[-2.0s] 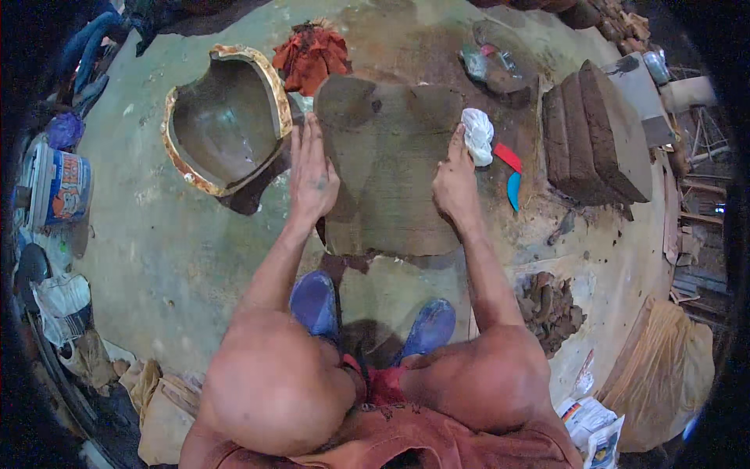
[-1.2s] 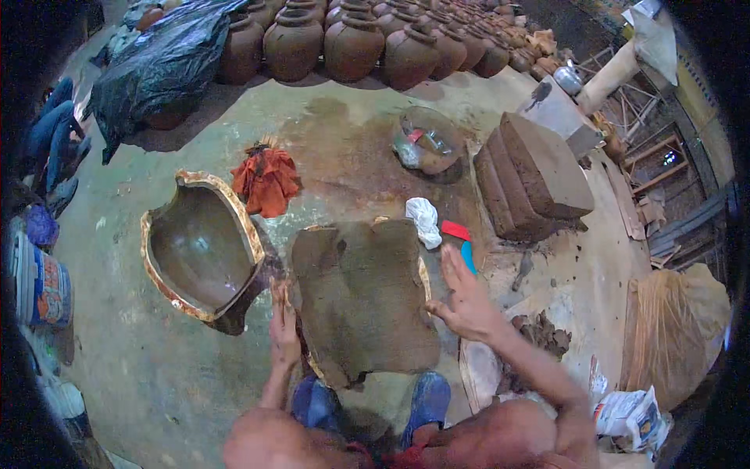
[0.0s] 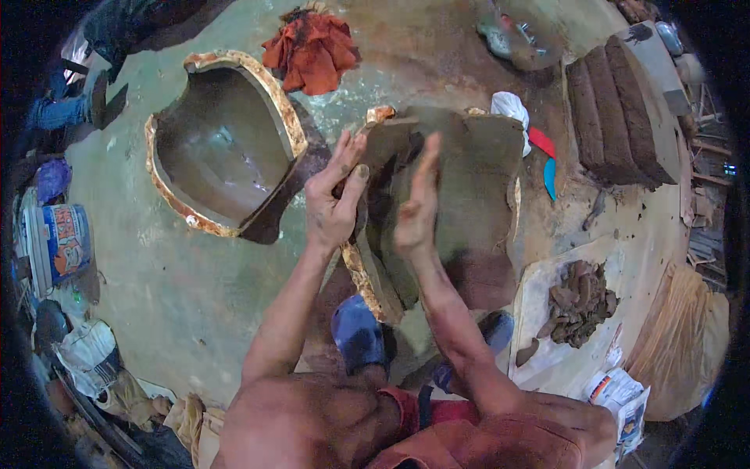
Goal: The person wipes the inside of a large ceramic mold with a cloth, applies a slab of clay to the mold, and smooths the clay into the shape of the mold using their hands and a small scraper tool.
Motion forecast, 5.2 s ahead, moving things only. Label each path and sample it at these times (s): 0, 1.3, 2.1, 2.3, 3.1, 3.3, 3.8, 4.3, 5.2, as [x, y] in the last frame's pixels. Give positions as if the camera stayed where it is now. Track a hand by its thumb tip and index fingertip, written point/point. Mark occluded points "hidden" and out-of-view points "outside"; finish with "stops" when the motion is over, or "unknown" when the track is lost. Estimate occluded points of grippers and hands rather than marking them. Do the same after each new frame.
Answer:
orange-stained plaster mold half: [431, 213] [438, 202] [463, 201] [440, 199] [438, 205] [443, 199] [444, 206] [452, 204] [446, 210]
brown clay slab: [443, 211] [449, 201] [474, 201] [454, 200] [449, 202] [456, 199] [464, 205] [468, 196] [455, 214]
left hand: [364, 170]/[365, 138] [362, 163]/[363, 138] [382, 150]/[382, 125] [371, 151]/[372, 129] [377, 140]/[378, 119] [381, 142]/[382, 121] [400, 139]/[399, 119] [393, 136]/[386, 107] [502, 217]/[486, 141]
right hand: [408, 203]/[432, 141] [431, 134]/[437, 86] [478, 71]/[460, 50] [486, 123]/[491, 87] [408, 187]/[431, 137] [395, 207]/[416, 159] [400, 222]/[422, 186] [417, 211]/[441, 175] [532, 267]/[529, 216]

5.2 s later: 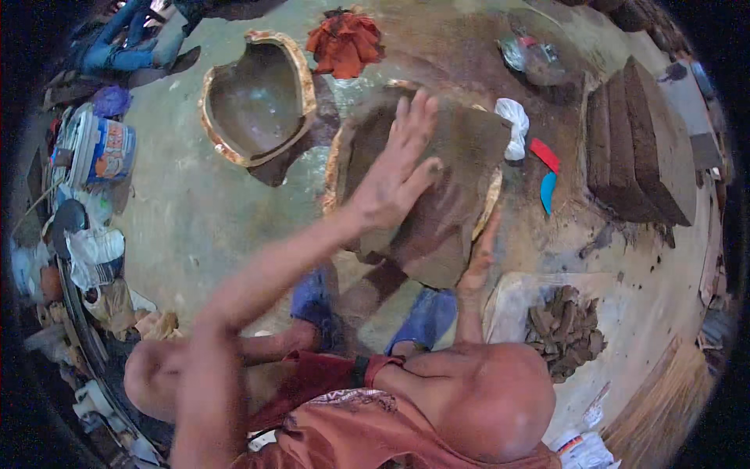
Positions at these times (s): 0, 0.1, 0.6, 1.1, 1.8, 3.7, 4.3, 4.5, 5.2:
brown clay slab: [422, 188] [419, 185] [416, 180] [424, 182] [422, 173] [414, 176] [412, 180] stops
left hand: [441, 176]/[433, 110] [450, 207]/[440, 156] [462, 189]/[450, 150] [476, 157]/[448, 112] [478, 125]/[441, 81] [501, 202]/[471, 136] [327, 151]/[333, 150] [318, 162]/[329, 159] [314, 168]/[323, 161]
right hand: [488, 253]/[501, 209] [486, 261]/[499, 213] [480, 258]/[496, 206] [516, 229]/[515, 196] [497, 198]/[497, 174] [500, 163]/[498, 137] [434, 175]/[420, 184] [436, 149]/[415, 156] [420, 139]/[393, 147]

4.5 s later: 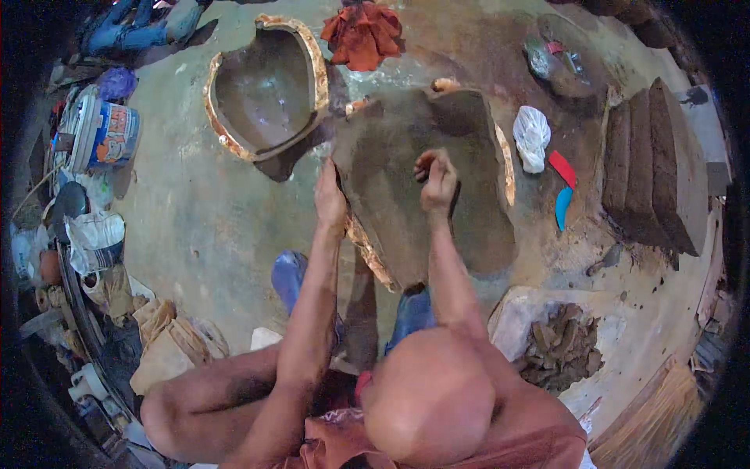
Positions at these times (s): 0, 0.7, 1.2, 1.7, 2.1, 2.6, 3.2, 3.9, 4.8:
left hand: [328, 160]/[339, 156] [323, 166]/[333, 158] [325, 164]/[335, 160] [335, 161]/[350, 151] [337, 164]/[347, 151] [336, 163]/[349, 148] [341, 130]/[344, 115] [390, 106]/[378, 96] [391, 93]/[387, 95]
right hand: [453, 155]/[430, 160] [438, 143]/[407, 149] [424, 172]/[396, 174] [373, 140]/[381, 96] [372, 87]/[366, 51] [358, 92]/[359, 60] [422, 25]/[428, 10] [443, 104]/[468, 89] [425, 109]/[455, 91]

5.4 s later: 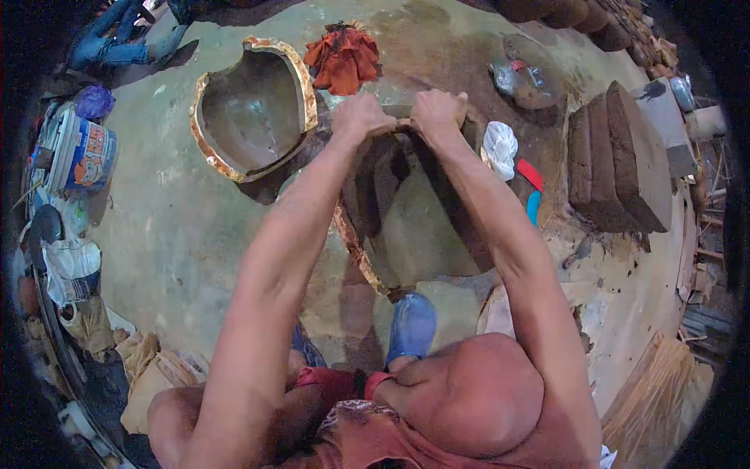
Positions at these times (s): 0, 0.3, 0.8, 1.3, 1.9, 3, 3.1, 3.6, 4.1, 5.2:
orange-stained plaster mold half: [416, 202] [422, 200] [412, 200] [414, 197] [409, 192] [418, 186] [422, 182] [413, 181] [421, 184] [411, 193]
brown clay slab: [420, 205] [425, 203] [416, 203] [418, 200] [411, 195] [418, 188] [422, 185] [416, 181] [421, 183] [413, 195]
left hand: [386, 121]/[369, 111] [383, 109]/[376, 104] [378, 156]/[393, 127] [370, 171]/[381, 133] [329, 139]/[339, 127] [329, 136]/[342, 123] [340, 131]/[345, 117] [361, 133]/[355, 116] [336, 150]/[345, 138] [322, 166]/[346, 157]
right hand: [403, 123]/[425, 111] [404, 109]/[407, 102] [417, 141]/[416, 137] [427, 157]/[425, 143] [380, 84]/[386, 65] [367, 95]/[372, 58] [378, 88]/[385, 54] [424, 63]/[425, 28] [398, 95]/[399, 75] [385, 159]/[387, 161]

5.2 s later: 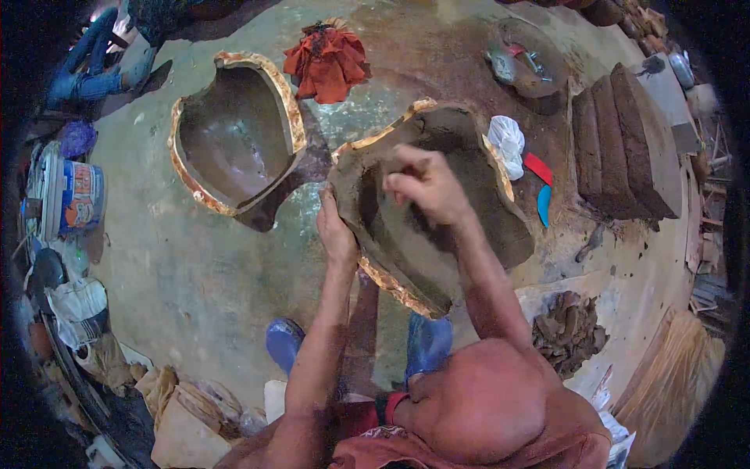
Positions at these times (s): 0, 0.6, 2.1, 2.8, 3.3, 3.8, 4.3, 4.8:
orange-stained plaster mold half: [422, 209] [423, 210] [412, 231] [430, 205] [436, 209] [433, 206] [426, 208] [436, 210]
brown clay slab: [424, 211] [426, 212] [411, 233] [431, 208] [438, 212] [435, 209] [428, 211] [438, 212]
blue curved scraper: [544, 204] [544, 204] hidden [444, 125] [416, 142] [388, 152] [392, 264] [399, 157]
left hand: [322, 190]/[347, 175] [308, 173]/[323, 163] [316, 215]/[310, 209] [337, 174]/[351, 161] [349, 192]/[352, 174] [337, 182]/[351, 165] [331, 173]/[351, 169] [341, 169]/[358, 161]
right hand: [392, 180]/[393, 180] [587, 306]/[594, 305] [544, 66]/[547, 60] [455, 154]/[459, 128] [416, 165]/[420, 148] [409, 166]/[406, 147] [410, 265]/[397, 256] [418, 169]/[408, 154]

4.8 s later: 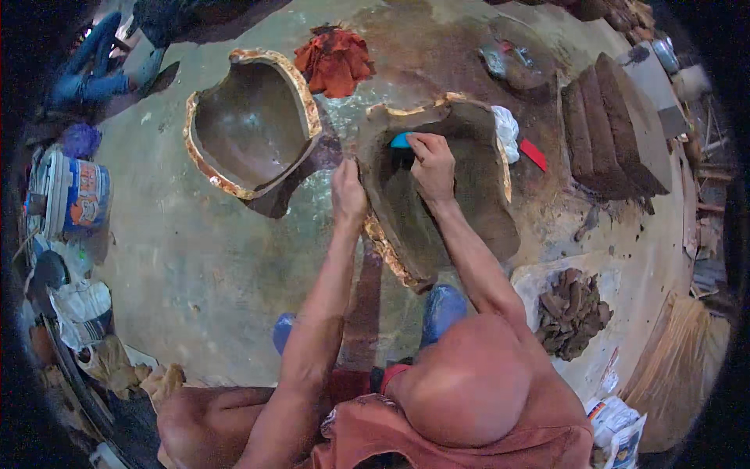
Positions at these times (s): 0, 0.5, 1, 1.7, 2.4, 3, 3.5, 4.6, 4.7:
orange-stained plaster mold half: [436, 190] [436, 189] [443, 183] [456, 184] [457, 182] [457, 185] [452, 188] [428, 191] [428, 193]
brown clay slab: [438, 191] [438, 191] [447, 184] [464, 189] [467, 185] [465, 184] [455, 188] [429, 193] [429, 196]
blue curved scraper: [401, 141] [426, 255] [426, 152] [463, 131] [466, 183] [466, 222] [472, 230] [397, 98] [399, 102]
left hand: [348, 155]/[362, 149] [354, 156]/[363, 148] [370, 137]/[378, 134] [402, 122]/[397, 113] [422, 120]/[416, 117] [417, 121]/[416, 118] [383, 141]/[388, 147] [381, 144]/[370, 112] [381, 141]/[368, 110]
right hand: [418, 154]/[408, 140] [448, 259]/[430, 248] [441, 162]/[433, 148] [483, 157]/[472, 138] [489, 246]/[484, 237] [486, 222]/[483, 221] [480, 244]/[482, 238] [403, 98]/[402, 94] [404, 101]/[401, 99]

